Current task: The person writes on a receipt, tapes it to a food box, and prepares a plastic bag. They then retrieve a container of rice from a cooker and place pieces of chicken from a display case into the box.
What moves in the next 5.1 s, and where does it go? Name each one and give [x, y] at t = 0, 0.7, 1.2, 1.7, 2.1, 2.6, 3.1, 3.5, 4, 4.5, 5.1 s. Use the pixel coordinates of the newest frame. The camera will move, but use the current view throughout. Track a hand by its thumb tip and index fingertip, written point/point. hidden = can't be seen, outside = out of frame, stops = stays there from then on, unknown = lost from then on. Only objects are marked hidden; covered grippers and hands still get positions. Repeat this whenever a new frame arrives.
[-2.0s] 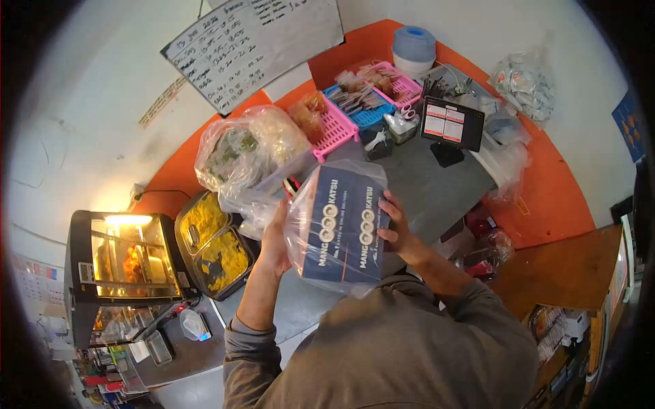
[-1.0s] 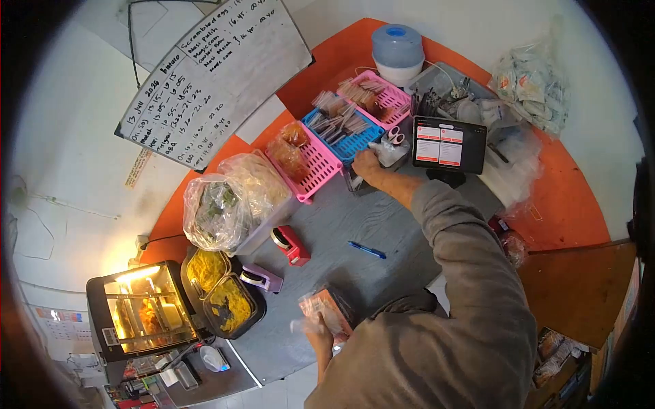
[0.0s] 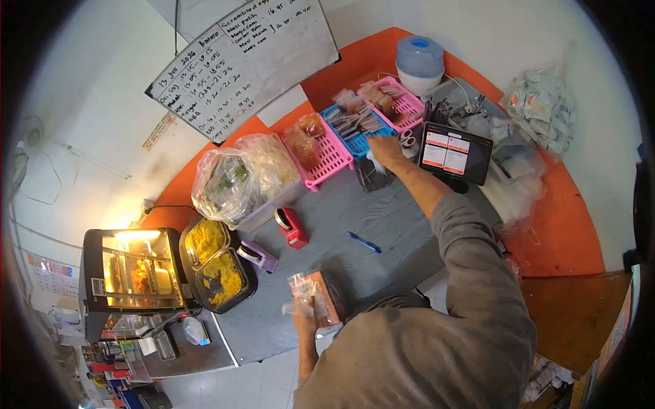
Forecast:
food box in clear plastic bag: [316, 299] [319, 298] [315, 299] [314, 303] [313, 300] [316, 301] [315, 299] [318, 302] [328, 284] stops
thin bag tie: hidden [424, 184] [341, 257] hidden hidden hidden hidden hidden hidden hidden hidden
left hand: [312, 298]/[306, 296] [314, 298]/[308, 294] [310, 309]/[308, 307] [302, 308]/[303, 307] [301, 309]/[308, 307] [303, 311]/[309, 308] [304, 311]/[309, 307] [310, 311]/[302, 303] [314, 321]/[260, 311] [473, 354]/[471, 333] [547, 364]/[556, 342]
right hand: [372, 146]/[373, 144] [435, 190]/[439, 165] [345, 255]/[342, 255] [307, 307]/[305, 303] [308, 312]/[305, 309] [312, 310]/[312, 300] [309, 307]/[310, 298] [307, 291]/[305, 287] [400, 297]/[408, 285] unknown

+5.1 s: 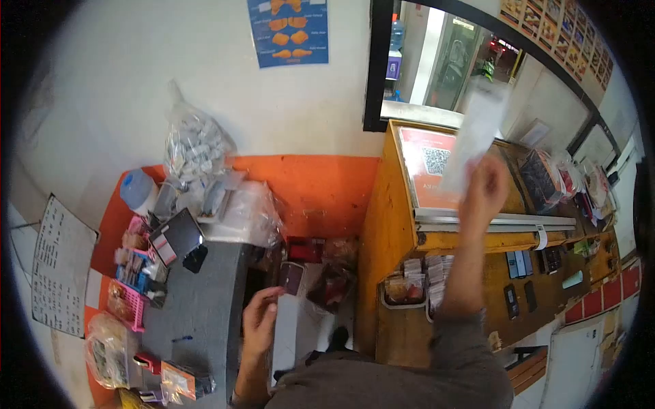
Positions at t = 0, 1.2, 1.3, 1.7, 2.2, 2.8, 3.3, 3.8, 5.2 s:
food box in clear plastic bag: [183, 381] [183, 381] [183, 381] [183, 381] [183, 381] [183, 381] [183, 379] [197, 382] hidden
white paper receipt: [477, 135] outside outside outside outside [130, 392] [185, 374] [198, 377] hidden
left hand: [277, 309]/[271, 286] outside outside outside outside [127, 394]/[125, 386] [166, 368]/[170, 368] [176, 378]/[187, 376] [196, 369]/[197, 376]
right hand: [465, 169]/[466, 163] [152, 394]/[156, 395] [159, 393]/[162, 392] outside [156, 396]/[158, 396] [139, 395]/[144, 395] [203, 384]/[210, 384] [213, 361]/[221, 357] [282, 135]/[283, 132]

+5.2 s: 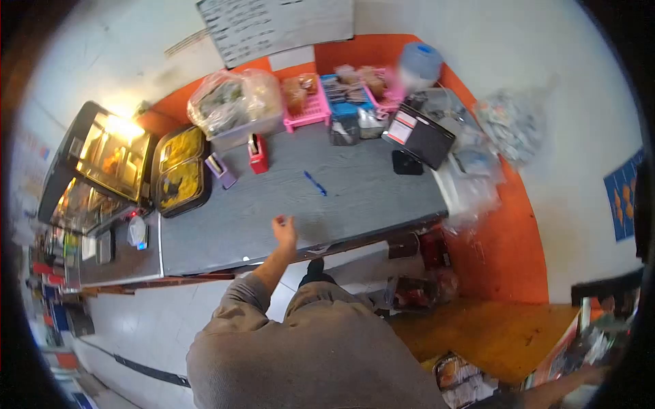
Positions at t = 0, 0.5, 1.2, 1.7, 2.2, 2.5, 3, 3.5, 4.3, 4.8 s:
purple tape dispenser: [220, 171] [221, 169] [244, 157] [244, 157] [244, 157] [244, 157] hidden hidden hidden hidden
left hand: [294, 215]/[284, 217] [237, 183]/[220, 172] [248, 182]/[227, 165] [204, 298]/[189, 285] [160, 337]/[153, 334] [123, 331]/[124, 332] [133, 367]/[136, 367] [92, 336]/[94, 337] [34, 264]/[32, 263] [34, 262]/[35, 263]
right hand: [611, 334]/[608, 315] [498, 268]/[518, 232] [374, 270]/[395, 247] [237, 307]/[249, 289] [129, 315]/[130, 303] [123, 310]/[125, 300] [86, 334]/[86, 333] [80, 307]/[82, 305] [62, 282]/[64, 278] [61, 281]/[62, 277]

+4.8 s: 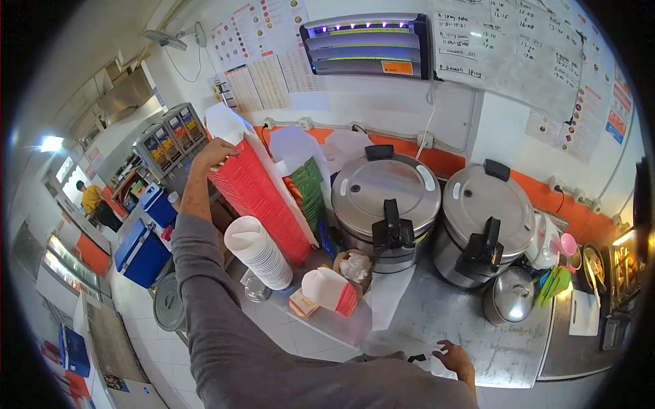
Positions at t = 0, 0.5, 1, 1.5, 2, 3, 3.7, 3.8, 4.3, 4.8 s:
red and white takeaway box: [227, 138] [229, 131] [210, 106] [507, 335] [448, 331] [224, 309] [470, 335] stops
red and white takeaway box: hidden hidden hidden [502, 345] [465, 325] [232, 152] stops
large steel rice cooker lid: [488, 212] [488, 212] [488, 212] [488, 212] [488, 212] [488, 212] [488, 211] [489, 210] [505, 148] [511, 156]
left hand: [239, 153]/[232, 158] [242, 138]/[237, 135] [220, 102]/[214, 100] [502, 352]/[503, 346] [455, 363]/[454, 356] [250, 317]/[244, 313] [493, 252]/[488, 223] [498, 253]/[494, 219] [540, 111]/[518, 92] [539, 121]/[519, 101]
right hand: [433, 353]/[439, 343] [438, 366]/[444, 355] [459, 375]/[465, 365] [498, 352]/[518, 335] [463, 351]/[481, 326] [290, 252]/[287, 213] [486, 342]/[487, 342] [487, 349]/[489, 354] [493, 220]/[495, 216] [475, 235]/[474, 223]

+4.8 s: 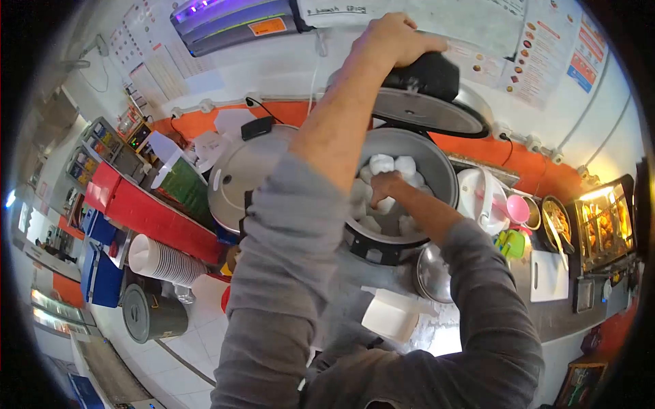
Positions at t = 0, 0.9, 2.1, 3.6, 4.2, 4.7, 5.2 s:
red and white takeaway box: [391, 315] [407, 315] [569, 317] [599, 302] stops
large steel rice cooker lid: [422, 104] [401, 178] stops
wrapped rice portion: [384, 203] [432, 398] [563, 322] hidden hidden hidden [594, 305]
left hand: [440, 51]/[408, 28] [395, 299]/[390, 291] [569, 308]/[563, 307] unknown
right hand: [378, 209]/[380, 192] [439, 400]/[440, 387] [585, 354]/[585, 351] unknown

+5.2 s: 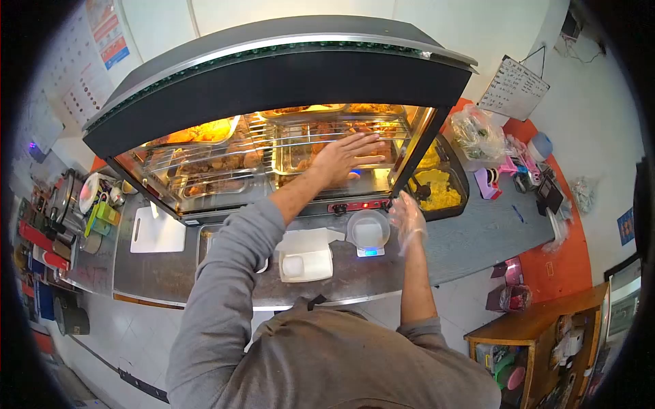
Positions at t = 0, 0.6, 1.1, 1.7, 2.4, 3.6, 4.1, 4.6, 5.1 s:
sliding glass display door: [333, 155] [221, 170] stops
left hand: [360, 180]/[386, 157] [272, 258]/[257, 236] [235, 291]/[218, 272] [230, 292]/[218, 272] [232, 303]/[220, 286] [243, 312]/[233, 298] [248, 306]/[239, 291] [253, 305]/[245, 290] [258, 304]/[252, 290]
right hand: [406, 197]/[401, 193] [368, 151]/[372, 151] [311, 147]/[321, 141] [337, 145]/[342, 148] [342, 149]/[347, 141] [349, 147]/[363, 136] [359, 145]/[362, 140] [397, 141]/[396, 138] [373, 155]/[380, 144]

